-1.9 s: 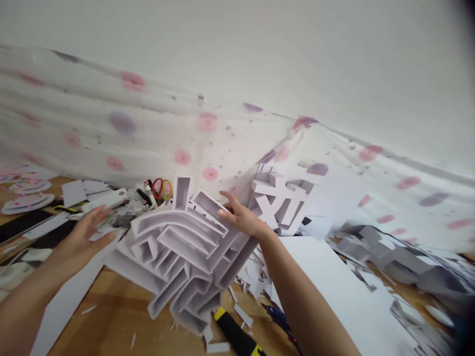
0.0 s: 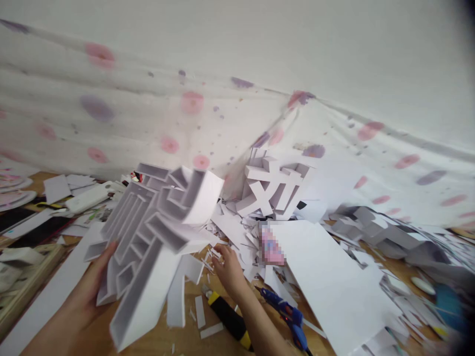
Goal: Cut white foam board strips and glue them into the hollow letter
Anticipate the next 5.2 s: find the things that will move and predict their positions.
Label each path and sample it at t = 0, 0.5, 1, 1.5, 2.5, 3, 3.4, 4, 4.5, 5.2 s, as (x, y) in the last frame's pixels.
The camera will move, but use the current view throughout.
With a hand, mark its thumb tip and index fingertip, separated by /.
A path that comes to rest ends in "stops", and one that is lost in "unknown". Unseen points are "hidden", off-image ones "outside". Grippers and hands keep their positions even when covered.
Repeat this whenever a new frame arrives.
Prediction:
large hollow foam letter: (154, 242) (156, 242) (161, 237) stops
angular white foam board piece: (226, 227) (226, 227) (226, 227) (230, 226) (221, 234) (207, 253) (205, 258) (209, 265) (210, 282) (199, 340)
tapered white foam offcut: hidden hidden hidden hidden (195, 295) (176, 330) (166, 341) (163, 349) outside outside
left hand: (129, 241)/(141, 246) (144, 248)/(146, 248) (148, 246)/(150, 247) (148, 245)/(151, 244) unknown
right hand: (215, 257)/(212, 249) (230, 263)/(229, 247) (232, 259)/(230, 241) (229, 245)/(221, 236) (237, 223)/(239, 213) (221, 240)/(225, 233) (215, 245)/(221, 238) (220, 252)/(225, 246) (216, 259)/(218, 252) (193, 313)/(188, 291)

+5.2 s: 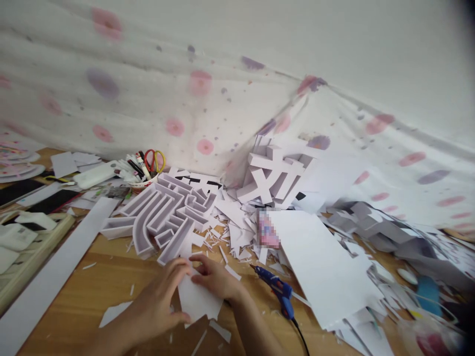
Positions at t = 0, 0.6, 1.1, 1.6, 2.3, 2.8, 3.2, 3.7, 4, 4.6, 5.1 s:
angular white foam board piece: (199, 298) (183, 268) (201, 277) (204, 263) (198, 270) (174, 309) (145, 308) (233, 311) (141, 349) (196, 308) (195, 310)
long white foam board strip: (64, 266) (64, 266) (64, 266) (64, 266) (81, 239) (72, 231) (103, 227) (127, 220) (144, 228) (180, 261) (184, 283)
left hand: (182, 309)/(192, 273) (173, 266)/(170, 251) (190, 287)/(203, 262) (175, 253)/(174, 229) (96, 239)/(77, 233) (99, 221)/(52, 200) (120, 224)/(90, 195) (139, 227)/(123, 196) (152, 231)/(140, 201) (177, 264)/(188, 235) (182, 286)/(203, 262)
right hand: (193, 279)/(189, 262) (198, 271)/(200, 268) (216, 260)/(215, 256) (211, 260)/(215, 249) (212, 272)/(214, 269) (193, 333)/(186, 329) (159, 338)/(156, 326) (249, 321)/(252, 323) outside/(162, 344) (214, 302)/(210, 299) (214, 296)/(210, 292)

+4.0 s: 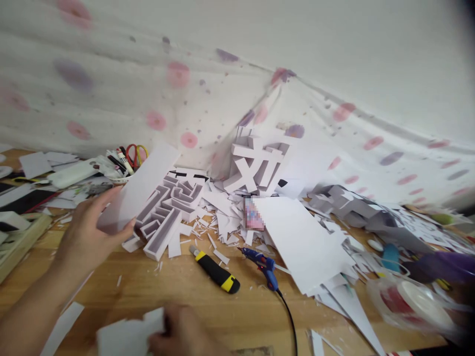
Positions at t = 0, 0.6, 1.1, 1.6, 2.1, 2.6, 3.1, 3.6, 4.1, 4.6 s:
angular white foam board piece: (131, 335) (185, 291) (184, 292) (198, 275) (202, 275) (184, 262) (181, 253) (177, 272) (179, 280) (177, 284)
long white foam board strip: (125, 213) (163, 241) (170, 264) (151, 264) (134, 303) stops
yellow and black utility knife: (216, 271) (216, 271) (216, 271) (216, 271) (212, 269) (209, 268) (235, 278) (198, 276) (202, 273) (202, 272)
left hand: (134, 217)/(120, 189) (162, 247)/(171, 218) (168, 269)/(188, 243) (167, 260)/(176, 233) (193, 260)/(195, 250) (184, 244)/(184, 257) (173, 242)/(173, 254) (181, 245)/(178, 264) (184, 247)/(181, 269) (184, 250)/(179, 273)
right hand: (153, 342)/(152, 328) (203, 284)/(199, 281) (203, 279)/(199, 275) (216, 278)/(218, 275) (209, 262)/(211, 262) (213, 279)/(213, 264) (243, 295)/(240, 281) (204, 283)/(200, 276) (208, 280)/(206, 275) (207, 278)/(205, 272)

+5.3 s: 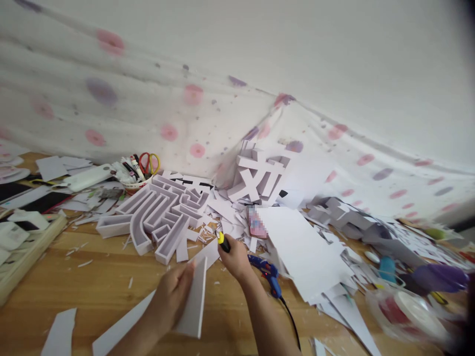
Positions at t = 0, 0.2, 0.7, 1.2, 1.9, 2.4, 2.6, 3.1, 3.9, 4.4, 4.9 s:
angular white foam board piece: (194, 300) (190, 287) (198, 285) (223, 256) (216, 261) (222, 257) stops
long white foam board strip: (145, 307) (145, 307) (145, 307) (160, 296) (174, 306) (182, 299) (188, 286) (208, 288) (216, 291) (232, 283) (232, 275)
yellow and black utility knife: (225, 243) (228, 247) (223, 261) (247, 274) (229, 265) (230, 281) (231, 286) (244, 292) (236, 296) (247, 290) (245, 283)
left hand: (195, 262)/(191, 284) (191, 255)/(183, 276) (201, 262)/(193, 278) (186, 289)/(189, 262) (167, 324)/(198, 300) (171, 313)/(199, 287) (181, 304)/(205, 278) (188, 253)/(192, 245) (181, 261)/(188, 253) (179, 257)/(185, 242) (184, 265)/(188, 254)
right hand: (220, 248)/(220, 248) (217, 248)/(222, 254) (210, 267)/(211, 265) (235, 271)/(237, 270) (227, 270)/(224, 269) (225, 301)/(223, 280) (228, 316)/(224, 275) (245, 313)/(238, 283) (237, 314)/(228, 283) (245, 308)/(242, 281) (241, 296)/(242, 272)

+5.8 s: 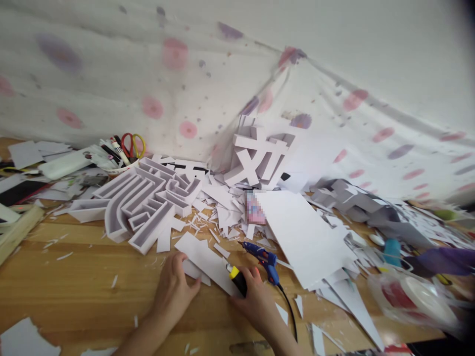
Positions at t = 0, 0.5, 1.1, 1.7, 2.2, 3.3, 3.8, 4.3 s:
angular white foam board piece: (193, 270) (192, 268) (200, 246) stops
long white foam board strip: (225, 276) (224, 278) (221, 281) (221, 283) (222, 286) stops
yellow and black utility knife: (238, 279) (226, 274) (206, 262) (208, 266) stops
left hand: (194, 272)/(189, 257) (183, 276)/(188, 252) (173, 261)/(180, 244) (175, 270)/(180, 255) (178, 265)/(183, 249) (179, 270)/(189, 261) (180, 268)/(186, 261) (180, 267)/(186, 258)
right hand: (237, 298)/(234, 271) (225, 294)/(223, 259) (205, 281)/(205, 251) (206, 287)/(207, 256) stops

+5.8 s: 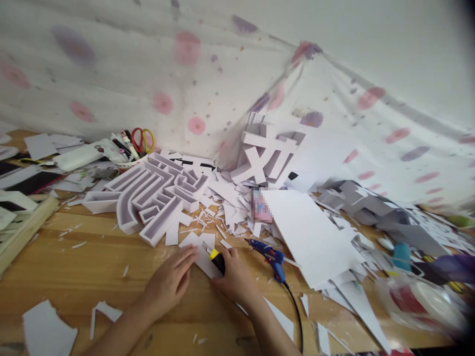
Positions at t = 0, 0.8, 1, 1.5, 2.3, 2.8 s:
yellow and black utility knife: (217, 260) (215, 237) stops
left hand: (186, 268)/(200, 253) (214, 281)/(206, 260) stops
right hand: (216, 281)/(215, 254) (207, 246)/(214, 236) stops

